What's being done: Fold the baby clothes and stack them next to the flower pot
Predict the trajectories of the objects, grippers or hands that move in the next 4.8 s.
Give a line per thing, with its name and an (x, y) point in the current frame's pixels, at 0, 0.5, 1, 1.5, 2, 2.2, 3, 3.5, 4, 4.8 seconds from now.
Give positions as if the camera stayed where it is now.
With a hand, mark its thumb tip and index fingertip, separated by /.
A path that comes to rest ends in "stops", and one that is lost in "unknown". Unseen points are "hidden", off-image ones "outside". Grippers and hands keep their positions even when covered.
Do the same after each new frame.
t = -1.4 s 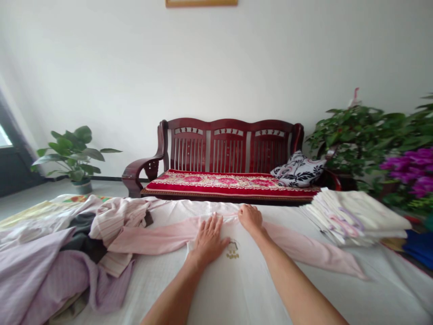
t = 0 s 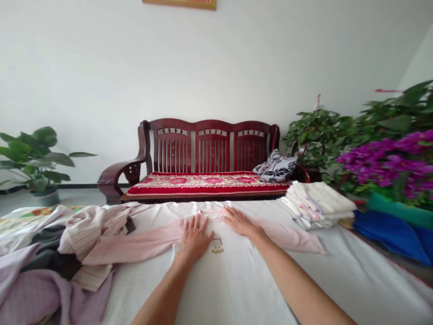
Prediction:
left hand: (211, 232)/(206, 218) (210, 232)/(207, 218) (208, 231)/(207, 219) (204, 225)/(206, 227) (204, 235)/(205, 236) (200, 233)/(200, 239) (189, 228)/(193, 218) (189, 234)/(195, 223) (192, 234)/(197, 234) (214, 249)/(209, 230)
right hand: (223, 219)/(223, 208) (307, 238)/(310, 239) (296, 230)/(295, 232) (262, 221)/(258, 220) (246, 234)/(246, 220) (259, 238)/(251, 224) (248, 244)/(237, 229) (252, 243)/(244, 229) (259, 240)/(252, 242) (233, 230)/(234, 217)

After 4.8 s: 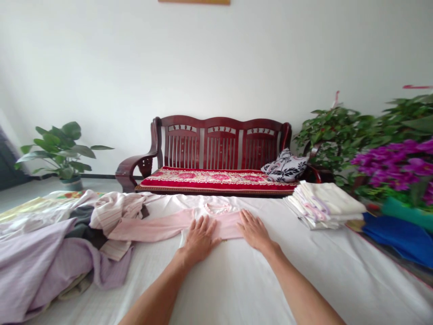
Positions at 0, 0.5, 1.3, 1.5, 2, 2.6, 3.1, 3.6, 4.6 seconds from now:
left hand: (220, 238)/(215, 221) (216, 244)/(216, 227) (134, 218)/(136, 218) (145, 212)/(149, 212) (188, 213)/(189, 206) (180, 227)/(186, 222) unknown
right hand: (238, 224)/(240, 212) (224, 235)/(224, 221) (228, 233)/(226, 221) (229, 233)/(226, 222) (233, 231)/(226, 226) (235, 224)/(235, 225) (238, 221)/(238, 214) (239, 222)/(237, 209) (240, 223)/(234, 212)

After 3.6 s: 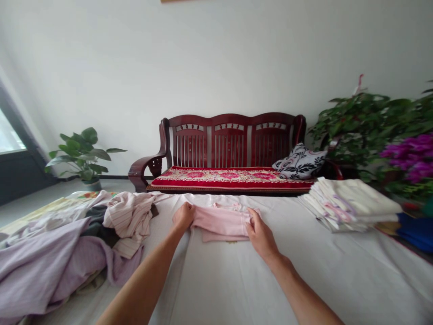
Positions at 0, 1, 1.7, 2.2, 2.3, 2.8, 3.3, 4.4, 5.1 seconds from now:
white baby shirt with pink sleeves: (227, 253) (226, 255) (228, 255) (230, 258) (230, 258) (230, 258) (230, 258) (233, 264) (232, 266)
left hand: (194, 207)/(193, 211) (195, 230)/(198, 223) (210, 225)/(205, 212) (218, 227)/(214, 213) (216, 227)/(211, 213) (225, 254)/(224, 233) outside/(219, 313) outside outside
right hand: (250, 223)/(247, 209) (251, 223)/(244, 212) (253, 226)/(244, 216) (233, 232)/(233, 217) (236, 231)/(237, 217) (237, 249)/(235, 229) (262, 320)/(249, 280) outside/(294, 317) outside

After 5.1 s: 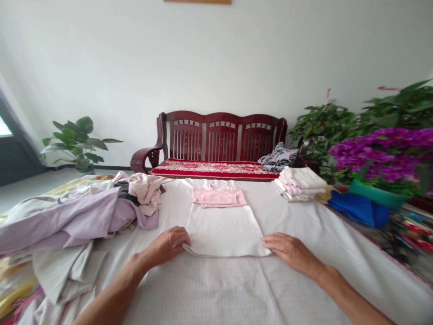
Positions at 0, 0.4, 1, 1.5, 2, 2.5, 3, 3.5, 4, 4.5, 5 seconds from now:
white baby shirt with pink sleeves: (222, 220) (222, 216) (221, 205) (220, 206) (221, 205) (220, 205) (220, 206) (220, 205) (220, 204) (220, 204) (221, 196)
left hand: (183, 245)/(189, 248) (189, 230)/(189, 233) (191, 207)/(192, 212) (191, 210)/(190, 204) (215, 229)/(217, 216) (195, 213)/(194, 206) (191, 208)/(190, 209) (188, 208)/(188, 210) (202, 217)/(203, 207) (190, 226)/(194, 225) (192, 199)/(193, 200)
right hand: (272, 247)/(262, 249) (269, 233)/(262, 232) (257, 211)/(255, 211) (257, 213)/(255, 206) (235, 223)/(233, 211) (250, 214)/(248, 208) (253, 211)/(251, 204) (255, 210)/(254, 203) (243, 216)/(239, 209) (258, 227)/(246, 223) (254, 201)/(249, 198)

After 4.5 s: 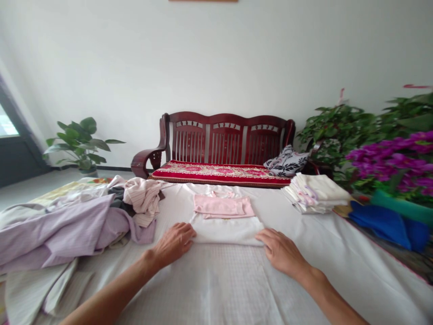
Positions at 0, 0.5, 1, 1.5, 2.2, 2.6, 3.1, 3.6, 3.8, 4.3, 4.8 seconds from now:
white baby shirt with pink sleeves: (225, 216) (225, 206) (223, 203) (223, 202) (224, 205) (224, 203) (226, 216) stops
left hand: (189, 241)/(195, 240) (193, 209)/(194, 211) (197, 192)/(197, 193) (216, 197)/(218, 195) (206, 198)/(206, 191) (203, 192)/(201, 193) (192, 220)/(202, 222) (224, 215)/(225, 204) (217, 217)/(215, 205) (187, 204)/(186, 200) (196, 202)/(191, 207)
right hand: (269, 246)/(255, 241) (264, 214)/(257, 210) (248, 194)/(246, 190) (230, 198)/(227, 192) (244, 198)/(241, 195) (250, 197)/(246, 195) (271, 228)/(259, 227) (232, 213)/(229, 203) (236, 214)/(236, 204) (250, 212)/(248, 207) (255, 207)/(255, 209)

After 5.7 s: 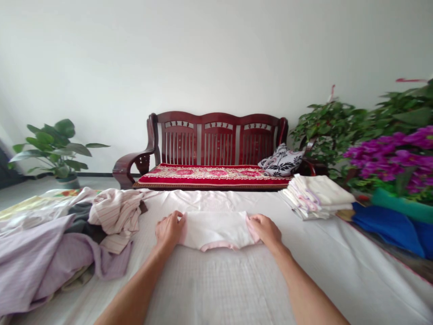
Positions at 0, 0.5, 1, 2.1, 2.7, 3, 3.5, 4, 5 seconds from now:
left hand: (184, 215)/(182, 217) (256, 246)/(257, 231) (258, 254)/(262, 238) (195, 225)/(192, 212) (187, 215)/(185, 212) (192, 219)/(189, 222) (216, 260)/(225, 239) (220, 244)/(228, 231) unknown
right hand: (250, 216)/(250, 222) (248, 215)/(251, 224) (248, 215)/(250, 220) (248, 215)/(248, 211) (248, 217)/(247, 214) (244, 221)/(246, 209) (228, 224)/(225, 211) (228, 226)/(227, 213) (242, 218)/(245, 214)

